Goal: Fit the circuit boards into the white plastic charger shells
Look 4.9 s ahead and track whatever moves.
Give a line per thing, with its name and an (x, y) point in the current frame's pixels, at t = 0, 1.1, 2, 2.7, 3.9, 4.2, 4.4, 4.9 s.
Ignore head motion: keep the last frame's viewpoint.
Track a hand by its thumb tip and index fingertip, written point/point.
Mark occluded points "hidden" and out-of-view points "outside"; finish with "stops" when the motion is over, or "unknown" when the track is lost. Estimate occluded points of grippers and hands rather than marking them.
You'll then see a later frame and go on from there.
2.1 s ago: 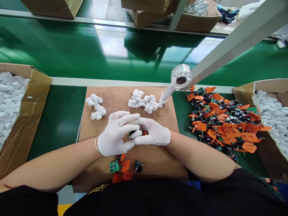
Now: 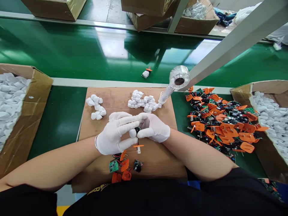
white plastic charger shell: (133, 133) (133, 132) (132, 138) (132, 138) (130, 134) (130, 133) (126, 128) hidden
left hand: (138, 138)/(143, 123) (138, 138)/(143, 122) (138, 141)/(136, 138) (140, 142)/(134, 140) (138, 137)/(139, 128) (139, 141)/(141, 125) (135, 133)/(137, 122) (125, 120)/(125, 107)
right hand: (138, 138)/(138, 125) (137, 134)/(135, 127) (135, 150)/(134, 142) (130, 148)/(131, 145) (135, 134)/(128, 131) (136, 130)/(132, 131) (138, 127)/(129, 128) (136, 121)/(133, 114)

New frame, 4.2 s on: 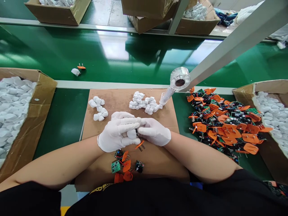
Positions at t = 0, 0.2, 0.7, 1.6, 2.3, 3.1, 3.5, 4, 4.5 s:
white plastic charger shell: (131, 134) (128, 129) hidden hidden (90, 133) hidden hidden hidden hidden
white plastic charger shell: hidden hidden hidden (124, 116) (124, 116) hidden hidden hidden (125, 122)
left hand: (140, 141)/(143, 126) (136, 134)/(138, 123) (126, 121)/(127, 108) (125, 93)/(121, 86) (127, 98)/(123, 90) (130, 112)/(127, 106) (131, 110)/(128, 103) (130, 115)/(129, 106) (137, 125)/(136, 119)
right hand: (137, 131)/(134, 131) (139, 128)/(131, 129) (137, 122)/(134, 115) (144, 110)/(145, 104) (149, 105)/(145, 104) (149, 108)/(147, 110) (151, 111)/(151, 111) (143, 119)/(143, 110) (139, 124)/(135, 120)

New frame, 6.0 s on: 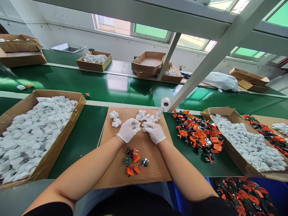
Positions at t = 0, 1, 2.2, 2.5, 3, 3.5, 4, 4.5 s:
circuit board with orange plug: (131, 151) (131, 151) (136, 134) (138, 138) (139, 138) (138, 138) (140, 136) (138, 137)
circuit board with orange plug: (136, 158) (136, 158) (140, 136) (141, 141) (142, 141) (140, 144) (144, 151) (144, 151)
left hand: (140, 128)/(138, 124) (141, 133)/(141, 124) (135, 136)/(137, 136) (135, 137)/(138, 137) (135, 138)/(139, 137) (136, 138)/(138, 136) (139, 138)/(138, 130) (139, 139)/(138, 132)
right hand: (144, 128)/(143, 124) (140, 129)/(143, 126) (139, 138)/(138, 130) (139, 141)/(141, 137) (141, 136)/(143, 135) (140, 139)/(144, 139) (144, 133)/(144, 136) (140, 143)/(140, 145)

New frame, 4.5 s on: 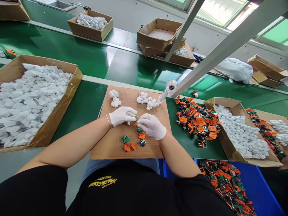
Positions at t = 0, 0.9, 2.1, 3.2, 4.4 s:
right hand: (138, 124)/(138, 126) (147, 117)/(150, 112) (143, 119)/(145, 109) (144, 119)/(148, 111) (143, 117)/(142, 112)

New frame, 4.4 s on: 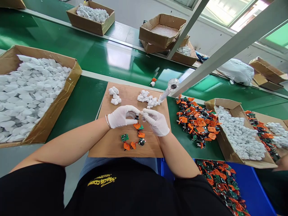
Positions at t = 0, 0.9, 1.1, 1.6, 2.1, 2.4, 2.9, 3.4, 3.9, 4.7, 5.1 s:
circuit board with orange plug: (137, 119) (138, 121) (139, 123) (137, 123) (140, 122) (141, 123) (142, 124) (143, 124) stops
left hand: (137, 122)/(139, 113) (139, 124)/(141, 116) (140, 126)/(143, 118) (142, 128)/(144, 119) (142, 125)/(143, 116) (141, 124)/(141, 116) (144, 127)/(146, 119) (144, 127)/(147, 119) (144, 128)/(148, 119) (141, 126)/(140, 118) (142, 126)/(142, 121)
right hand: (144, 116)/(143, 110) (141, 120)/(142, 115) (141, 123)/(138, 116) (139, 124)/(139, 118) (143, 122)/(140, 116) (144, 124)/(141, 118) (147, 122)/(143, 119) (144, 125)/(143, 120) (144, 125)/(144, 119) (144, 125)/(140, 120) (143, 126)/(140, 121)

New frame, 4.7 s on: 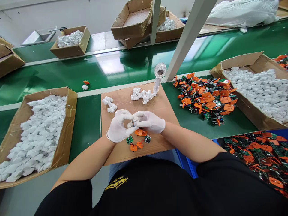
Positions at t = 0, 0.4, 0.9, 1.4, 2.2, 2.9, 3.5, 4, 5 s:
white plastic charger shell: (130, 124) (131, 126) (132, 126) (134, 124) (135, 130) (135, 127) (134, 125) (133, 131) (133, 122)
left hand: (138, 126)/(133, 120) (139, 126)/(136, 121) (138, 125)/(137, 121) (139, 124)/(140, 118) (143, 129)/(140, 128) (140, 126)/(136, 123) (141, 128)/(138, 119) (139, 142)/(140, 123) (137, 126)/(139, 112)
right hand: (136, 126)/(134, 121) (136, 127)/(135, 122) (135, 126)/(135, 122) (135, 128)/(134, 122) (134, 137)/(133, 131) (133, 130)/(134, 127) (133, 126)/(132, 125) (140, 133)/(133, 124) (137, 125)/(138, 116)

